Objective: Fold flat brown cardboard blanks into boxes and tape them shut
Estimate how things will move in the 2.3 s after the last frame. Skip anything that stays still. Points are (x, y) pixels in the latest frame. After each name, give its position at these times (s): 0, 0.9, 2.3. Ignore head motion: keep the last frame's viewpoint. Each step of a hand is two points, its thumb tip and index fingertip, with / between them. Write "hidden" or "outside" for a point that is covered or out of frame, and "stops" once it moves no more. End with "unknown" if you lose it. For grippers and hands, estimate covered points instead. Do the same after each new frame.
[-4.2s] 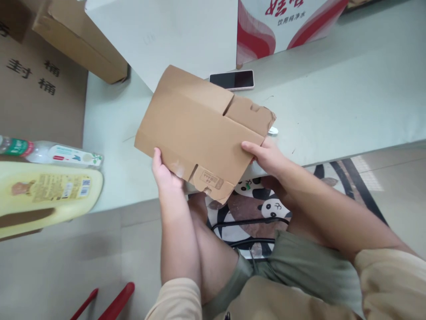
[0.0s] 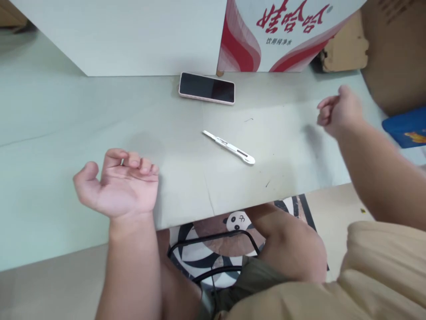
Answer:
left hand: (87, 164)/(120, 159) (75, 177)/(110, 176) (79, 178)/(115, 178)
right hand: (338, 72)/(326, 105) (190, 315)/(191, 292) outside/(191, 309)

